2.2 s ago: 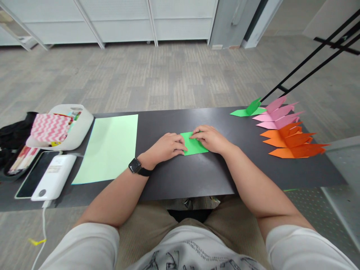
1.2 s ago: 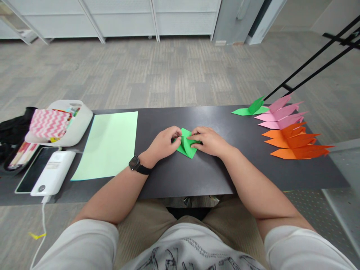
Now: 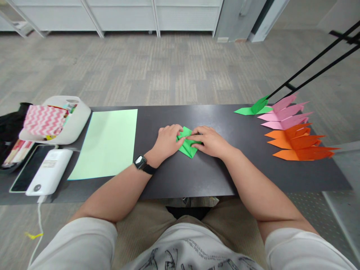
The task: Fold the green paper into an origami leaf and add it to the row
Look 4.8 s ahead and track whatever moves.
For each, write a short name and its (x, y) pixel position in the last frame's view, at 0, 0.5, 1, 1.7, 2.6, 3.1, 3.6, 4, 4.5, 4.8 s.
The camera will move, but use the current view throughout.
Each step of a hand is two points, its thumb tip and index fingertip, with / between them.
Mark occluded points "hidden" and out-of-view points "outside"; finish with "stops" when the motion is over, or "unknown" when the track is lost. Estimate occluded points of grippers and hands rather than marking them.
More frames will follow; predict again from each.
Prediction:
left hand: (182, 138)/(182, 134) (183, 138)/(181, 134) (182, 138)/(181, 134) (183, 150)/(184, 148) (182, 149)/(182, 147) (182, 150)/(182, 147) (181, 156)/(183, 145) (185, 165)/(187, 149) (190, 177)/(188, 150) (191, 173)/(188, 152)

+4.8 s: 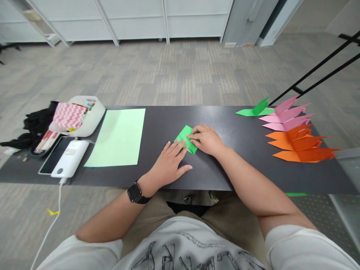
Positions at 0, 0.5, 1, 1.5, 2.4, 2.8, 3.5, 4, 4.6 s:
left hand: (191, 167)/(189, 148) (191, 165)/(190, 150) (193, 169)/(192, 152) (191, 166)/(193, 153) (186, 153)/(187, 144) (187, 160)/(190, 150) (188, 163)/(189, 147) (184, 151)/(186, 143) (177, 140)/(175, 130)
right hand: (191, 140)/(187, 138) (191, 139)/(187, 138) (192, 139)/(187, 138) (191, 142)/(187, 138) (190, 144)/(187, 138) (192, 143)/(187, 138) (191, 147)/(187, 138) stops

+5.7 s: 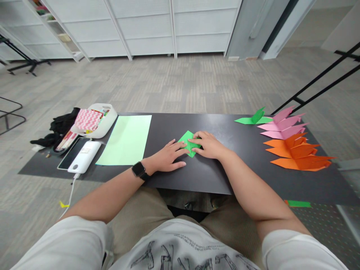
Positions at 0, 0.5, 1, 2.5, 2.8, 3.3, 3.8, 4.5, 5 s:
left hand: (185, 164)/(190, 154) (184, 166)/(192, 160) (181, 139)/(181, 133) (184, 138)/(187, 134) (185, 138)/(187, 132) (187, 137)/(191, 132) (185, 138)/(186, 138) (184, 139)/(186, 140) (184, 142)/(185, 145)
right hand: (193, 150)/(187, 142) (195, 147)/(187, 141) (195, 147)/(188, 143) (196, 139)/(194, 134) (195, 140)/(193, 137) (195, 139)/(191, 135) (196, 140)/(194, 139) (196, 140)/(193, 139) (199, 142)/(193, 142)

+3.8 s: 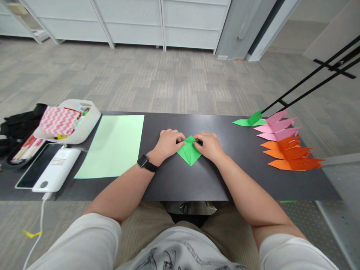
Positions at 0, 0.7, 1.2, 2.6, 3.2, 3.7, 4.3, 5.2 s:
green origami paper: (190, 151) (190, 152) (191, 154) (194, 155) (195, 155) (195, 156) (194, 154) (192, 151)
left hand: (184, 142)/(184, 142) (183, 143)/(185, 144) (183, 147)/(184, 149) (189, 155)/(188, 149) (190, 154)/(190, 151) (193, 163)/(193, 151) (195, 166)/(193, 151) (183, 142)/(186, 139)
right hand: (195, 143)/(193, 142) (195, 143)/(192, 143) (199, 145)/(192, 146) (199, 152)/(198, 146) (198, 153)/(196, 143) (198, 153)/(194, 146) (199, 149)/(196, 147) (198, 148)/(198, 143)

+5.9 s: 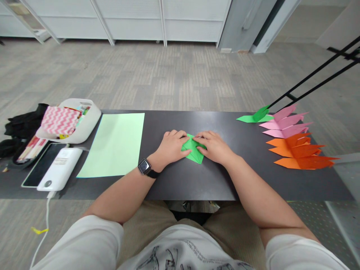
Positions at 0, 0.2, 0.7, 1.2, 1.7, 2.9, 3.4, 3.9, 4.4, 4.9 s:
left hand: (190, 150)/(190, 141) (191, 149)/(191, 141) (194, 149)/(191, 143) (185, 146)/(190, 145) (185, 147)/(192, 146) (192, 149)/(189, 151) (190, 153)/(188, 151) (192, 155)/(196, 151) (192, 159)/(195, 149) (189, 160)/(191, 149)
right hand: (199, 148)/(192, 142) (200, 146)/(195, 143) (199, 144)/(204, 144) (200, 148)/(195, 147) (207, 148)/(202, 151) (211, 142)/(206, 144) (201, 147)/(205, 149) (204, 152)/(198, 146) (204, 158)/(198, 147) (198, 152)/(196, 152)

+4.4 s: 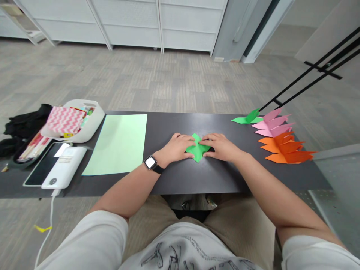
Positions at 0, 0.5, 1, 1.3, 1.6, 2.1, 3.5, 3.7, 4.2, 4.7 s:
green origami paper: (197, 149) (191, 144) (190, 143) (190, 143) (191, 143) (192, 145) (195, 149) (195, 148) (195, 144) (194, 140)
left hand: (193, 156)/(196, 147) (190, 157)/(192, 147) (190, 153)/(190, 147) (191, 153)/(191, 145) (193, 152)/(190, 142) (186, 141)/(189, 139) (186, 142)/(188, 142) (188, 140)/(188, 142) (188, 139)/(183, 143) (188, 138)/(188, 136)
right hand: (204, 156)/(198, 145) (198, 150)/(196, 149) (199, 147)/(197, 149) (198, 146)/(197, 148) (198, 142)/(198, 144) (201, 138)/(199, 140) (202, 143)/(200, 143) (202, 142)/(199, 143) (205, 135)/(203, 132) (191, 152)/(195, 153)

